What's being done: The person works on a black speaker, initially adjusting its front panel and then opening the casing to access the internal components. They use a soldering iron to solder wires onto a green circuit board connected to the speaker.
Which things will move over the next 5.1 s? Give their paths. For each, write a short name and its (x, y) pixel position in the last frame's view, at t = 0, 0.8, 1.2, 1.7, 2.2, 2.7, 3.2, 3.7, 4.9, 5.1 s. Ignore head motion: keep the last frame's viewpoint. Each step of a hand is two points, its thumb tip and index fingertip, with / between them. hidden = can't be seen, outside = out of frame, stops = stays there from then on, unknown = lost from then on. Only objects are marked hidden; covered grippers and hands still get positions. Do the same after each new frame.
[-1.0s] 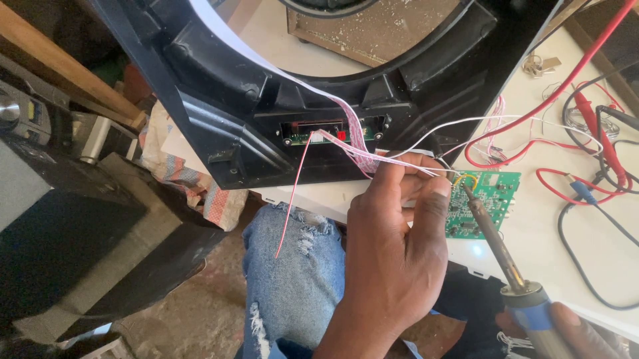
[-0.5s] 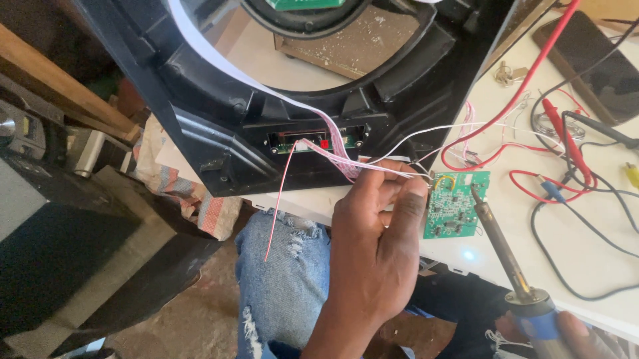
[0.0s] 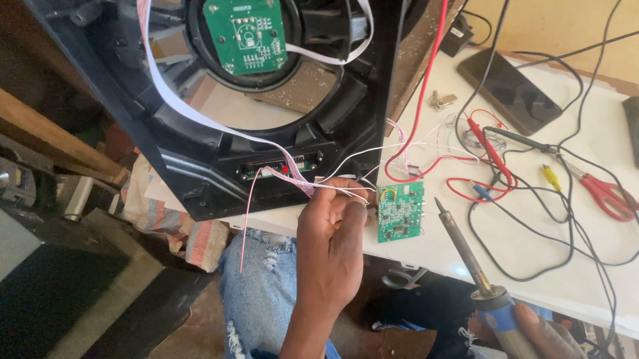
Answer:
blue-handled soldering iron: (489, 295) (442, 281) (441, 280) (439, 281) (435, 278) (454, 290) (495, 245) (446, 207) (435, 203) (437, 203)
thin pink and white wire bundle: (321, 185) (326, 181) (324, 182) (322, 181) (322, 183) (323, 184) (323, 190) (314, 195) (313, 201) (314, 201)
left hand: (358, 206)/(369, 196) (366, 190)/(372, 193) (367, 190)/(372, 191) (358, 187)/(362, 192) (358, 191)/(365, 195) (358, 193)/(366, 197) (358, 210)/(367, 206) (353, 224)/(365, 221) (352, 228)/(360, 228) (352, 226)/(360, 230)
right hand: (525, 303)/(499, 306) (456, 339)/(458, 287) (451, 336)/(459, 284) (456, 341)/(459, 288) (453, 333)/(456, 282) (493, 302)/(491, 273) (523, 269)/(526, 240) (381, 243)/(423, 250) (371, 236)/(414, 245) (371, 236)/(409, 243)

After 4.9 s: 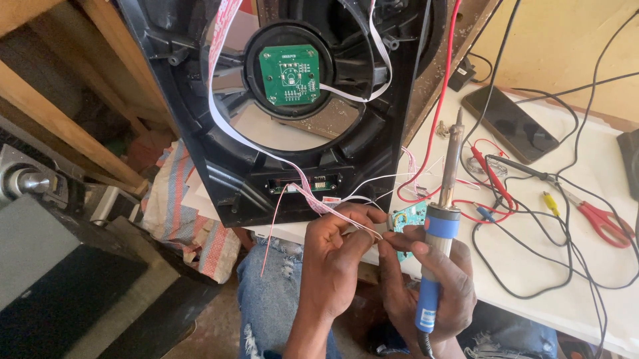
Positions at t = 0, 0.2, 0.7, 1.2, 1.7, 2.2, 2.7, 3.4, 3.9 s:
blue-handled soldering iron: (442, 213) (444, 213) (461, 217) outside outside outside outside stops
black speaker front panel: (291, 100) (291, 100) (291, 100) (291, 100) (291, 100) (291, 100) (291, 100) (291, 100) (303, 64)
small green circuit board with yellow wire: (410, 219) (410, 219) (410, 221) (412, 227) (412, 228) (410, 226) (410, 233) (416, 247) (407, 244)
thin pink and white wire bundle: (335, 212) (336, 212) (335, 213) (337, 211) (333, 208) (331, 206) (324, 217) (334, 232) (334, 220)
left hand: (369, 237)/(375, 237) (368, 235)/(375, 239) (369, 237)/(374, 245) (371, 233)/(379, 234) (366, 228)/(371, 232) (362, 223)/(365, 228) (364, 232)/(369, 233) (374, 236)/(378, 248) (364, 229)/(371, 230)
right hand: (386, 244)/(424, 250) (386, 244)/(420, 248) (396, 246)/(438, 256) (626, 309)/(632, 284) outside outside outside (479, 179)/(454, 150) (416, 81)/(425, 105)

